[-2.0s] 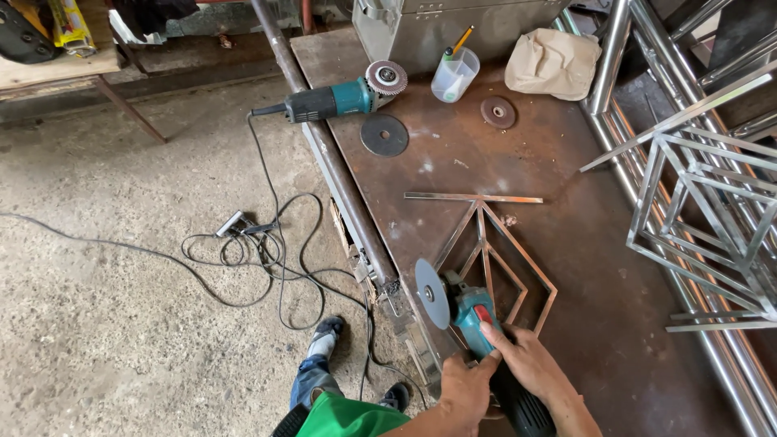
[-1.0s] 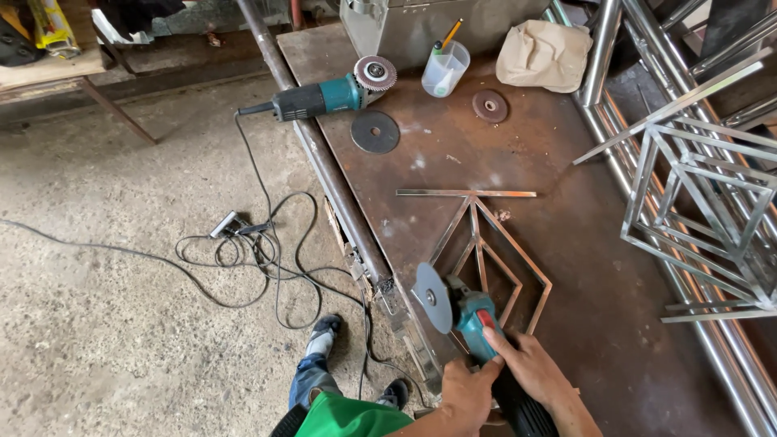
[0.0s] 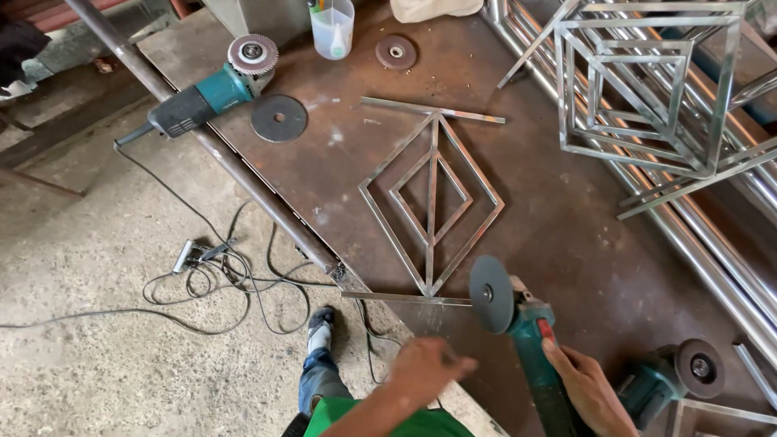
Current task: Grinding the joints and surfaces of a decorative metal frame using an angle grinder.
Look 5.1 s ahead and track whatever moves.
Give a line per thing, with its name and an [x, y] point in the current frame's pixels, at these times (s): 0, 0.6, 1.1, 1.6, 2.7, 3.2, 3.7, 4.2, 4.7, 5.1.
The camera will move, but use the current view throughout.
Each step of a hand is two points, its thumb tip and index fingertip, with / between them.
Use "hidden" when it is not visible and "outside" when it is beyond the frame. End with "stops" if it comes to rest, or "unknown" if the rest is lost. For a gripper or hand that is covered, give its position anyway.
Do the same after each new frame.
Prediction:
teal angle grinder with gray disc and red switch: [534, 344] [488, 332] [486, 335] [476, 342] [472, 329] stops
left hand: [472, 366]/[445, 370] [494, 342]/[502, 362] [491, 348]/[498, 375] [482, 358]/[488, 379] [472, 343]/[481, 364] [472, 341]/[480, 360] [475, 350]/[483, 370] stops
right hand: [549, 339]/[538, 359] [498, 326]/[492, 348] [496, 333]/[492, 356] [488, 341]/[481, 362] [481, 326]/[475, 343] [479, 322]/[473, 345] [484, 332]/[480, 357] [485, 333]/[479, 349] [478, 328]/[475, 344] [482, 329]/[478, 356]

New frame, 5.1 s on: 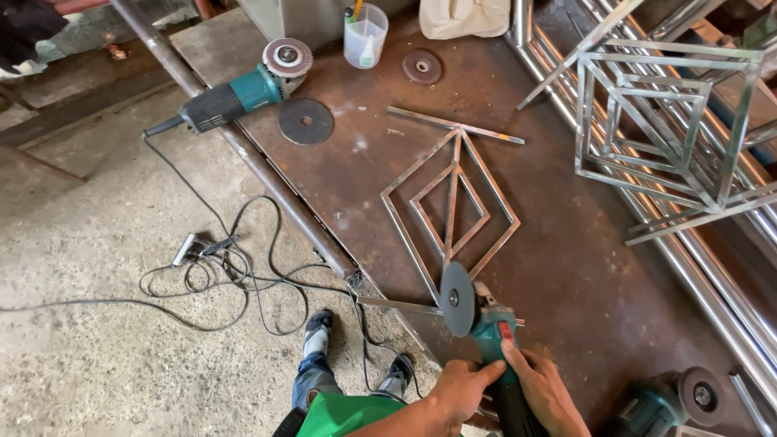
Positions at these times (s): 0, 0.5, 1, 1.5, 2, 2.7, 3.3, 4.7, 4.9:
teal angle grinder with gray disc and red switch: [498, 346] [504, 357] [497, 362] [496, 363] [504, 367] [515, 349] [515, 332] [520, 349] [522, 354]
left hand: [500, 364]/[505, 384] [507, 377]/[510, 394] [499, 381]/[502, 395] [498, 382]/[499, 397] [505, 389]/[503, 409] [522, 366]/[530, 384] [525, 348]/[539, 365] [526, 368]/[531, 389] [529, 377]/[532, 397]
right hand: [509, 344]/[501, 371] [515, 360]/[510, 375] [508, 361]/[500, 390] [508, 366]/[500, 387] [515, 367]/[506, 394] [525, 348]/[520, 369] [523, 335]/[530, 355] [528, 353]/[527, 372] [533, 359]/[530, 365]

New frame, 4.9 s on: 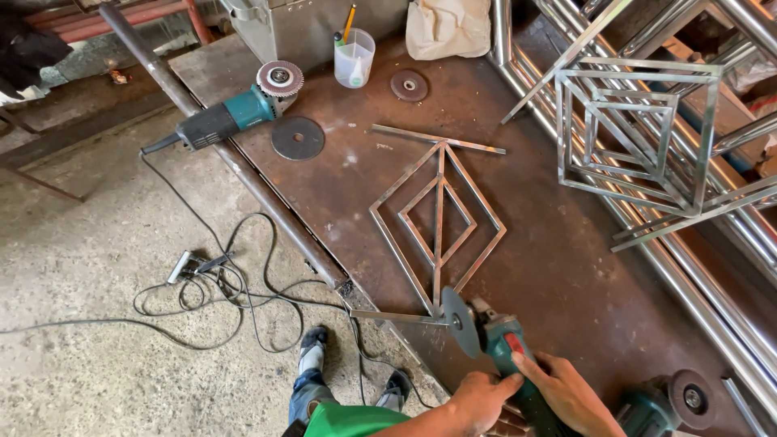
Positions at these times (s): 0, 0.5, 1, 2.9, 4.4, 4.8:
teal angle grinder with gray disc and red switch: [510, 354] [510, 361] [500, 359] outside [508, 356] [508, 354]
left hand: [518, 377]/[521, 397] [515, 382]/[515, 406] [505, 381]/[506, 403] outside [504, 355]/[519, 389] [502, 354]/[518, 389]
right hand: [519, 358]/[518, 365] [520, 365]/[518, 362] [511, 362]/[504, 379] outside [518, 355]/[517, 382] [516, 356]/[511, 377]

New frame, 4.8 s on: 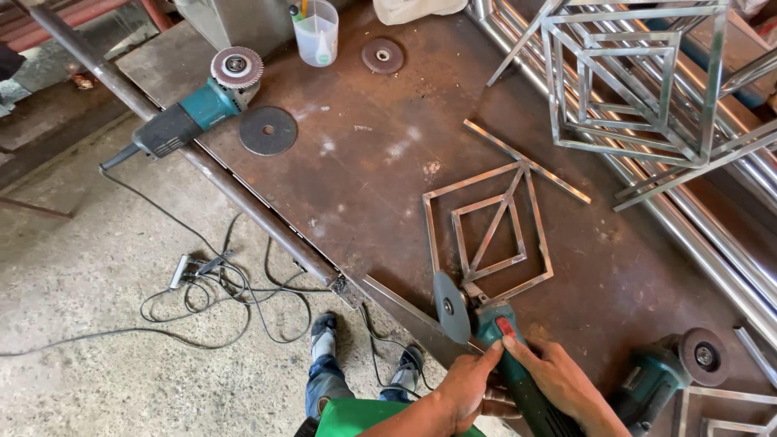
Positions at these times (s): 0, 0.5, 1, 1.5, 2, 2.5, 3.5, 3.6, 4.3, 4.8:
teal angle grinder with gray disc and red switch: [503, 340] [510, 352] [509, 369] [490, 381] [480, 399] [477, 405] [484, 386] [486, 383] [485, 394] [494, 416]
left hand: [496, 341]/[517, 374] [506, 352]/[520, 379] [506, 365]/[515, 393] [489, 372]/[489, 403] [481, 388]/[472, 421] [474, 395]/[460, 426] [485, 375]/[477, 409] [487, 374]/[479, 408] [404, 311]/[397, 294] [423, 370]/[407, 365]
right hand: [510, 343]/[508, 363] [518, 355]/[516, 382] [519, 374]/[508, 393] [497, 381]/[480, 406] [487, 405]/[468, 419] [482, 410]/[462, 425] [493, 387]/[471, 404] [494, 385]/[473, 403] [498, 392]/[476, 411] [508, 416]/[485, 432]

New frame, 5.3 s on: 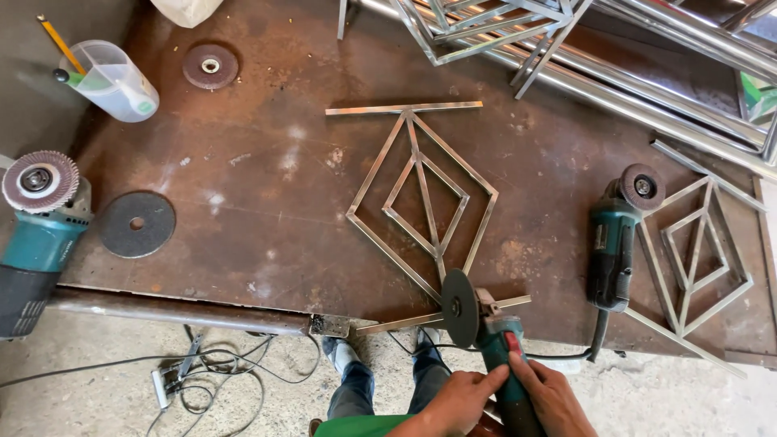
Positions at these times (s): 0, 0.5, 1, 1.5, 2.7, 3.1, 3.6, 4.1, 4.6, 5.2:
teal angle grinder with gray disc and red switch: [504, 356] [506, 350] [504, 360] [517, 337] [514, 259] [507, 258] [501, 265] [497, 268] [502, 279] [508, 286]
left hand: [501, 369]/[503, 399] [502, 363]/[502, 395] [504, 375]/[503, 406] [520, 345]/[523, 374] [516, 264]/[537, 288] [509, 267]/[530, 292] [504, 274]/[518, 297] [499, 278]/[512, 301] [505, 289]/[515, 315] [508, 296]/[517, 320]
right hand: [515, 356]/[504, 376] [517, 351]/[505, 373] [517, 362]/[507, 385] [531, 339]/[525, 363] [528, 255]/[526, 279] [519, 259]/[522, 284] [513, 264]/[510, 289] [509, 267]/[506, 291] [514, 277]/[515, 306] [518, 283]/[519, 309]

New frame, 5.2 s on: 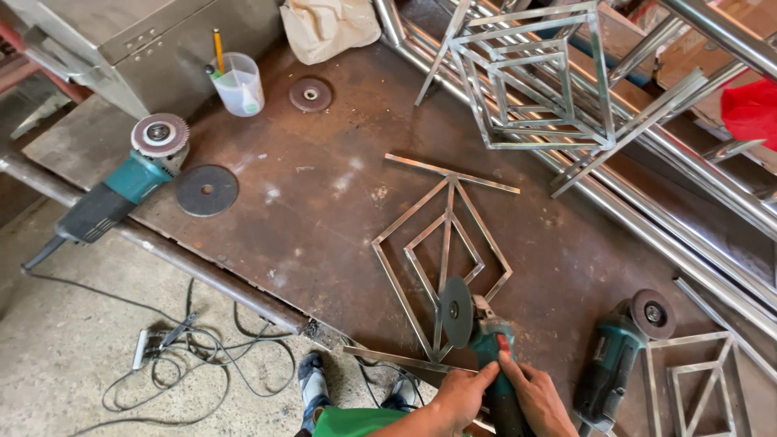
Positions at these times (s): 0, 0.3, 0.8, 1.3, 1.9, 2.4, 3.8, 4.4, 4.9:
teal angle grinder with gray disc and red switch: [494, 357] [497, 360] [496, 360] [494, 337] [494, 330] [494, 326] [493, 342] stops
left hand: [492, 365]/[495, 394] [492, 369]/[497, 394] [495, 368]/[500, 396] [491, 345]/[499, 373] [493, 339]/[501, 368] [493, 336]/[500, 362] [492, 351]/[491, 381] stops
right hand: [504, 355]/[499, 383] [506, 359]/[500, 386] [507, 359]/[503, 390] [502, 337]/[496, 366] [504, 330]/[497, 358] [503, 327]/[497, 354] [504, 341]/[496, 369] [502, 345]/[496, 375] [501, 345]/[493, 376]

